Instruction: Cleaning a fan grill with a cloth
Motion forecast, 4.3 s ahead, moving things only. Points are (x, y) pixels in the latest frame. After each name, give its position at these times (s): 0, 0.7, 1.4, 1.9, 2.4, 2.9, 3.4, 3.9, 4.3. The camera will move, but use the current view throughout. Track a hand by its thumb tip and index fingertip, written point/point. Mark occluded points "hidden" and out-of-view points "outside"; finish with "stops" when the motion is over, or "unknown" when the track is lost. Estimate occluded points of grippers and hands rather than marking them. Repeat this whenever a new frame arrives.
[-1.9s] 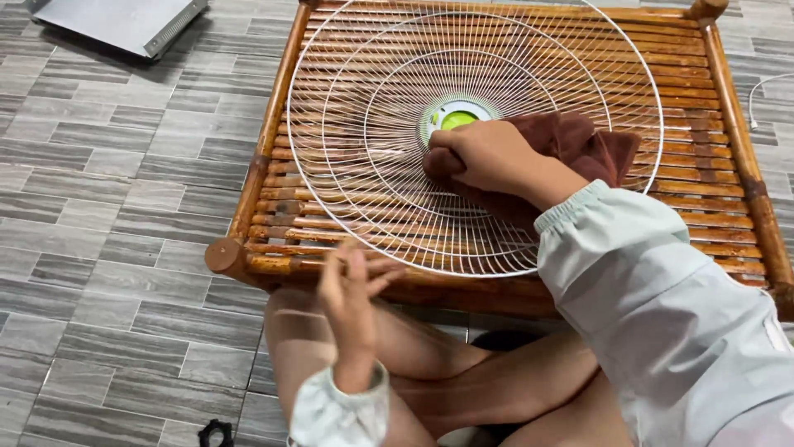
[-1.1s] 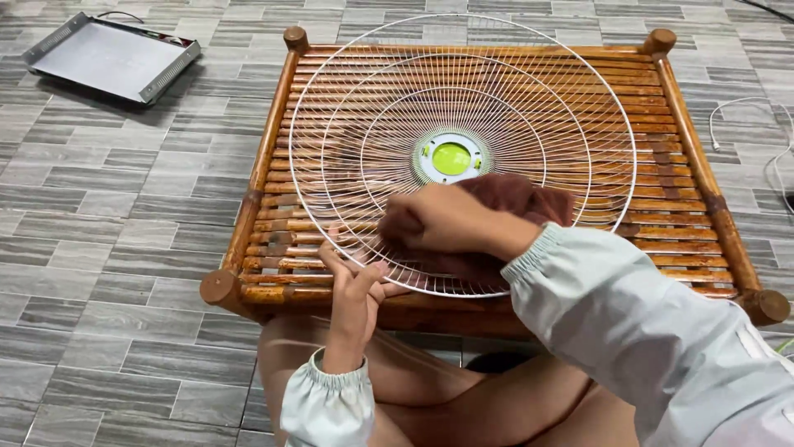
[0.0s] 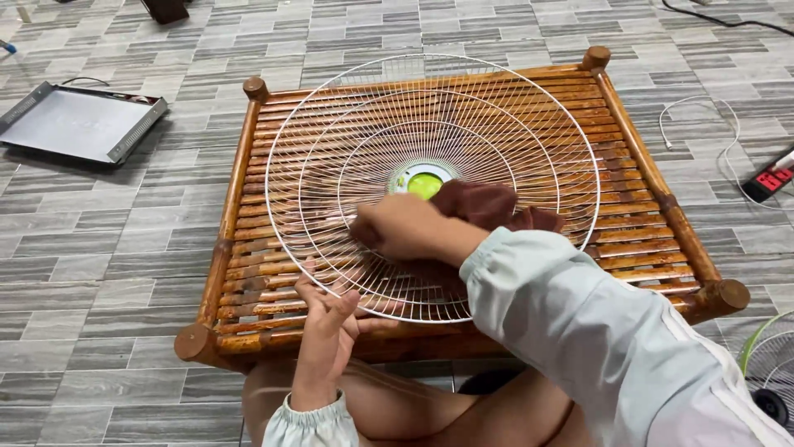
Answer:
brown cloth: (457, 230) (441, 225) (439, 232) (413, 262) (443, 221) (410, 263) (452, 222) (457, 223) (420, 255)
left hand: (350, 298)/(312, 262) (361, 304)/(319, 259) (381, 323)/(330, 282) (401, 319)/(355, 293) (431, 329)/(368, 305) (434, 325)/(416, 304) (378, 309)/(341, 301) (323, 267)/(311, 244) (317, 270)/(308, 251)
right hand: (372, 241)/(372, 230) (389, 208)/(383, 195) (393, 216)/(382, 203) (342, 268)/(338, 252) (395, 202)/(393, 191) (343, 271)/(330, 256) (392, 204)/(389, 196) (399, 203)/(385, 194) (346, 262)/(331, 244)

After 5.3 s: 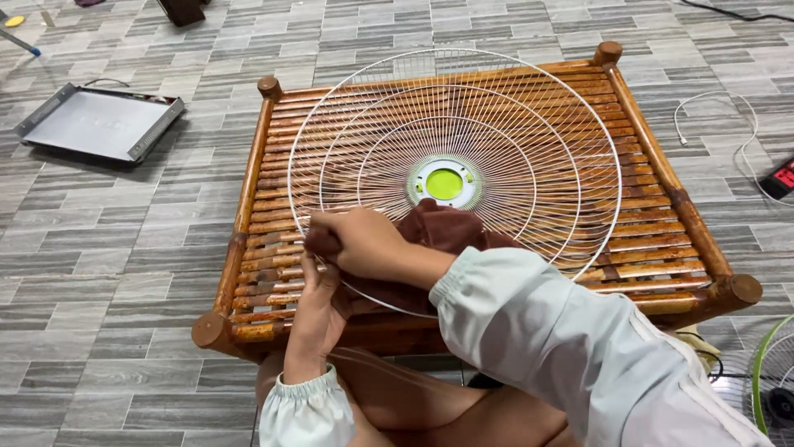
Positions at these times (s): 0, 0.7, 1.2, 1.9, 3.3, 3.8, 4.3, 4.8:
white wire fan grill with green hub: (447, 184) (437, 175) (429, 177) (434, 177) (441, 174) stops
brown cloth: (416, 252) (465, 213) (427, 245) (409, 245) (445, 230) (437, 239) (462, 215) (428, 251)
left hand: (331, 260)/(325, 242) (376, 289)/(325, 261) (397, 308)/(359, 287) (405, 304)/(387, 275) (412, 306)/(346, 285) (408, 302)/(368, 276) (409, 306)/(354, 279) (413, 305)/(395, 275)
right hand: (334, 252)/(314, 231) (377, 205)/(383, 197) (364, 232)/(360, 221) (339, 258)/(328, 241) (393, 208)/(389, 197) (362, 250)/(362, 238) (412, 202)/(399, 194) (354, 266)/(348, 256)

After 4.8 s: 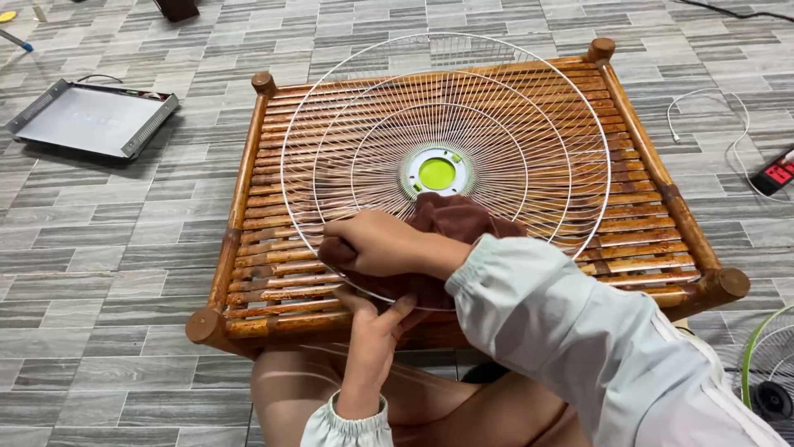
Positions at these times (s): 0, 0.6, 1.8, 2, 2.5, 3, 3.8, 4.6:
white wire fan grill with green hub: (439, 173) (450, 175) (447, 177) (446, 175) (444, 176) (441, 172) (439, 179) (420, 178)
brown cloth: (424, 247) (481, 212) (429, 246) (432, 246) (470, 215) (434, 239) (455, 225) (471, 206)
left hand: (409, 302)/(391, 271) (410, 304)/(350, 276) (420, 302)/(402, 272) (423, 303)/(377, 277) (423, 301)/(372, 276) (432, 307)/(388, 290) (334, 251)/(320, 242) (343, 260)/(306, 227)
right hand: (350, 263)/(344, 252) (412, 203)/(409, 191) (359, 261)/(354, 247) (372, 239)/(370, 232) (389, 221)/(383, 209) (379, 231)/(373, 224) (392, 233)/(382, 205) (416, 197)/(413, 179)

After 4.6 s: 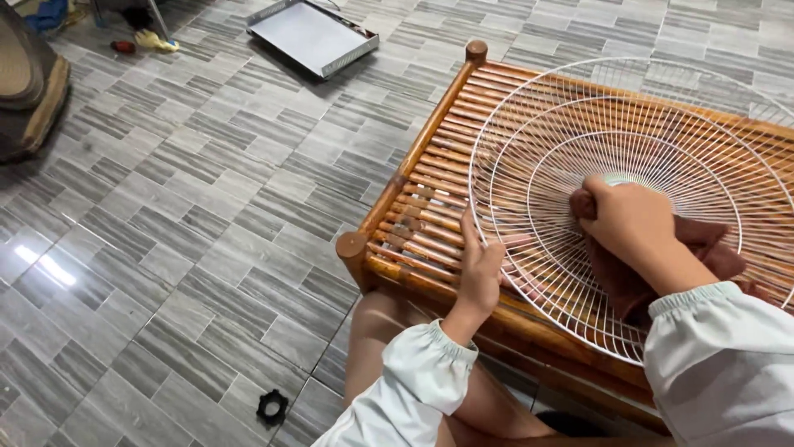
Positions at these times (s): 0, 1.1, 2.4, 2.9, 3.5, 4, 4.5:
white wire fan grill with green hub: (627, 204) (637, 221) (662, 229) (661, 237) (657, 231) (660, 238) (665, 238)
brown cloth: (648, 256) (578, 283) (632, 263) (577, 289) (643, 269) (579, 290) (637, 281)
left hand: (498, 247)/(472, 200) (483, 248)/(457, 225) (514, 268)/(491, 230) (496, 253)/(490, 231) (491, 248)/(479, 230) (496, 250)/(485, 215) (506, 250)/(483, 213)
right hand: (586, 219)/(592, 200) (500, 259)/(501, 242) (593, 219)/(597, 201) (511, 258)/(504, 236) (586, 217)/(599, 208) (513, 256)/(503, 232) (586, 225)/(594, 215)

